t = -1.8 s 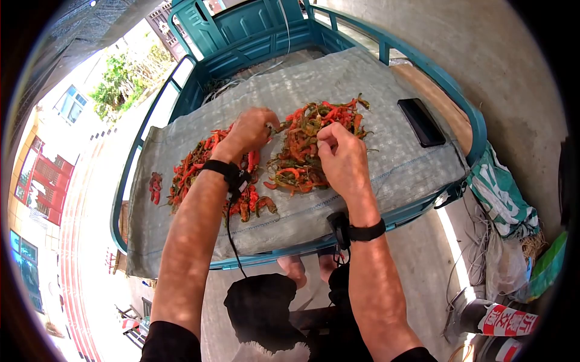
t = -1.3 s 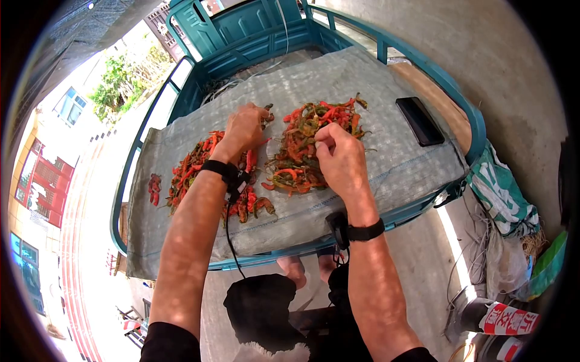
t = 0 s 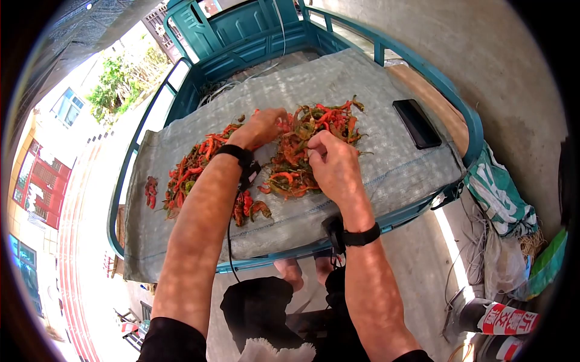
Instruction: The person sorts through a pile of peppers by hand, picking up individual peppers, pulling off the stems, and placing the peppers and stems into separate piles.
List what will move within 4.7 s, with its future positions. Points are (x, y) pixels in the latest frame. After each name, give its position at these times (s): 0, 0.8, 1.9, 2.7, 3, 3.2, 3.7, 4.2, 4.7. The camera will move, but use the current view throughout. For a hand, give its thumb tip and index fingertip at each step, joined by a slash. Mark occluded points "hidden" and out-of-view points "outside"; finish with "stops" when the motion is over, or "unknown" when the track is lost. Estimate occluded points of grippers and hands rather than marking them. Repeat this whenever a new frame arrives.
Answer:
short red pepper: (285, 120) (270, 117) (258, 120) stops
left hand: (281, 128)/(285, 120) (260, 115)/(261, 112) (237, 113)/(236, 111) (234, 118)/(238, 111) (263, 153)/(265, 145) (265, 177)/(268, 162) (237, 164)/(239, 156) (232, 179)/(234, 170) (223, 181)/(224, 172)
right hand: (314, 151)/(316, 145) (315, 152)/(316, 145) (313, 153)/(315, 147) (313, 153)/(316, 147) (313, 153)/(315, 146) (305, 158)/(308, 149) (287, 190)/(285, 169) (278, 171)/(281, 158) (264, 195)/(268, 186)

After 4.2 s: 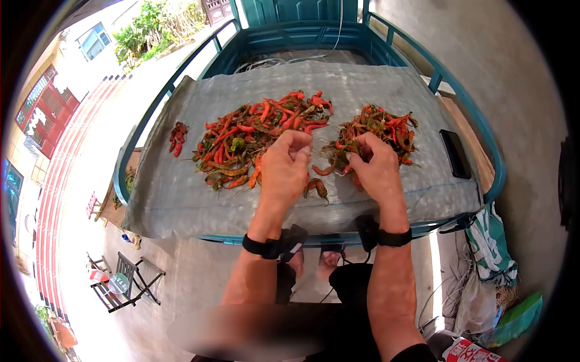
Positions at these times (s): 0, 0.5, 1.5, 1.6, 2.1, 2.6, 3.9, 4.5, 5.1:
left hand: (305, 148)/(308, 141) (295, 148)/(299, 139) (323, 174)/(326, 159) (322, 177)/(324, 164) (317, 177)/(319, 173) (316, 177)/(320, 173) (317, 178)/(317, 175) (317, 176)/(317, 173) (317, 178)/(316, 170)
right hand: (352, 155)/(358, 145) (332, 174)/(336, 167) (341, 165)/(336, 166) (344, 165)/(339, 164) (338, 168)/(335, 150) (338, 166)/(334, 153) (330, 154)/(327, 142) (361, 166)/(364, 152) (357, 188)/(364, 167)

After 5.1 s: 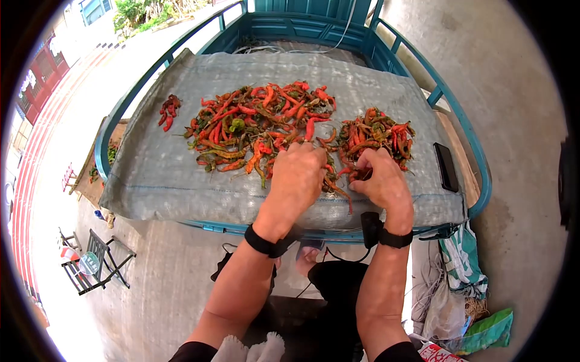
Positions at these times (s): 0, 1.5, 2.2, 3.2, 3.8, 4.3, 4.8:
curved orange pepper: hidden (347, 167) (349, 170) (352, 148) (356, 150) (351, 137) (339, 133)
left hand: (320, 171)/(320, 163) (341, 169)/(350, 146) (339, 163)/(340, 156) (338, 149)/(333, 145) (343, 152)/(343, 141) (349, 143)/(345, 135) (342, 139)/(336, 133)
right hand: (356, 187)/(366, 167) (355, 184)/(360, 168) (351, 184)/(358, 168) (364, 157)/(368, 150) (366, 147)/(368, 145) (362, 140)/(363, 137) (355, 140)/(356, 137)

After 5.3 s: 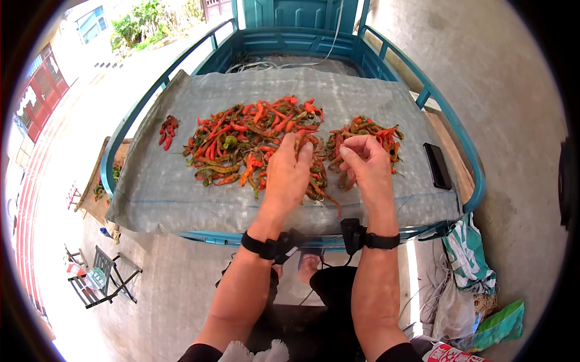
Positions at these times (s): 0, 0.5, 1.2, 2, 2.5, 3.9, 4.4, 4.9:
curved orange pepper: (302, 138) (297, 117) hidden hidden hidden hidden hidden hidden
left hand: (309, 145)/(305, 141) (305, 124)/(296, 121) (303, 133)/(303, 128) (269, 139)/(271, 133) (253, 137)/(254, 134) (265, 139)/(266, 135) stops
right hand: (343, 148)/(346, 145) (368, 148)/(370, 146) (380, 151)/(382, 149) (337, 140)/(329, 121) (340, 144)/(335, 130) (336, 108)/(338, 103) (329, 119)/(328, 114) (342, 152)/(340, 137)

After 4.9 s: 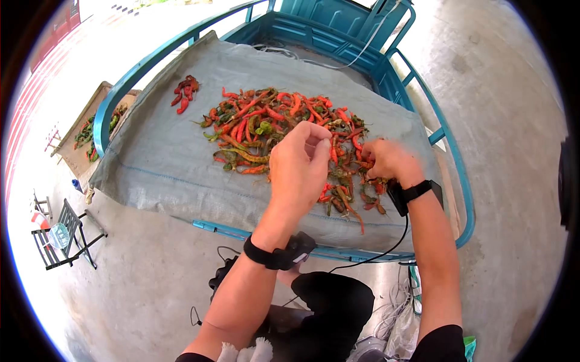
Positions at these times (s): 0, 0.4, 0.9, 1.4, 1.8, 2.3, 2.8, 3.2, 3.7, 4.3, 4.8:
shriveled brown pepper: (367, 161) (378, 138) hidden hidden hidden hidden hidden hidden hidden hidden hidden
small orange pepper with stem: hidden hidden hidden hidden hidden hidden hidden hidden (394, 143) (403, 117) (387, 127)
right hand: (371, 172)/(372, 157) (379, 152)/(379, 147) (371, 128)/(373, 121) (364, 167)/(364, 150) (369, 202)/(366, 180) (371, 206)/(368, 196) (388, 167)/(394, 150) (376, 171)/(378, 151) (394, 150)/(395, 143) (403, 121)/(406, 118) (384, 127)/(385, 122)

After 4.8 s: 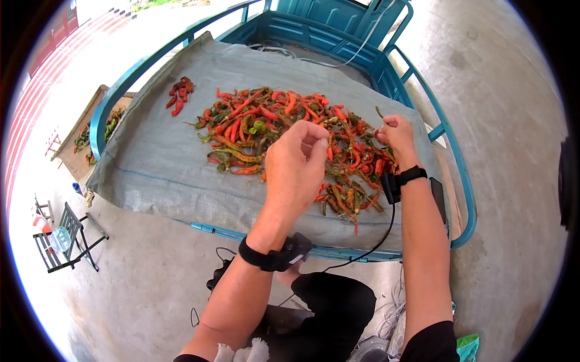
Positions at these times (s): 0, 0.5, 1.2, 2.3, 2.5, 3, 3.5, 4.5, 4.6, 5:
long orange-red pepper: hidden hidden hidden (391, 160) (384, 172) (375, 180) (373, 176) hidden hidden hidden
stubby red pepper: hidden hidden hidden hidden hidden hidden (394, 184) (370, 165) (367, 166) (385, 163)
slender orange-red pepper: hidden hidden hidden hidden hidden hidden hidden (352, 163) (347, 161) (336, 160)
left hand: (323, 141)/(323, 138) (321, 140)/(321, 137) (322, 143)/(325, 139) (340, 154)/(339, 150) (356, 170)/(355, 166) (360, 172)/(358, 169) (357, 170)/(355, 168) (368, 164)/(371, 165) (358, 159)/(363, 158) (350, 160)/(353, 152)
right hand: (382, 124)/(383, 119) (389, 139)/(388, 132) (379, 177)/(380, 171) (405, 170)/(408, 166) (399, 176)/(403, 171) (376, 188)/(383, 176) (384, 182)/(391, 175) (368, 179)/(373, 173) (365, 179)/(370, 174) (387, 174)/(382, 171)

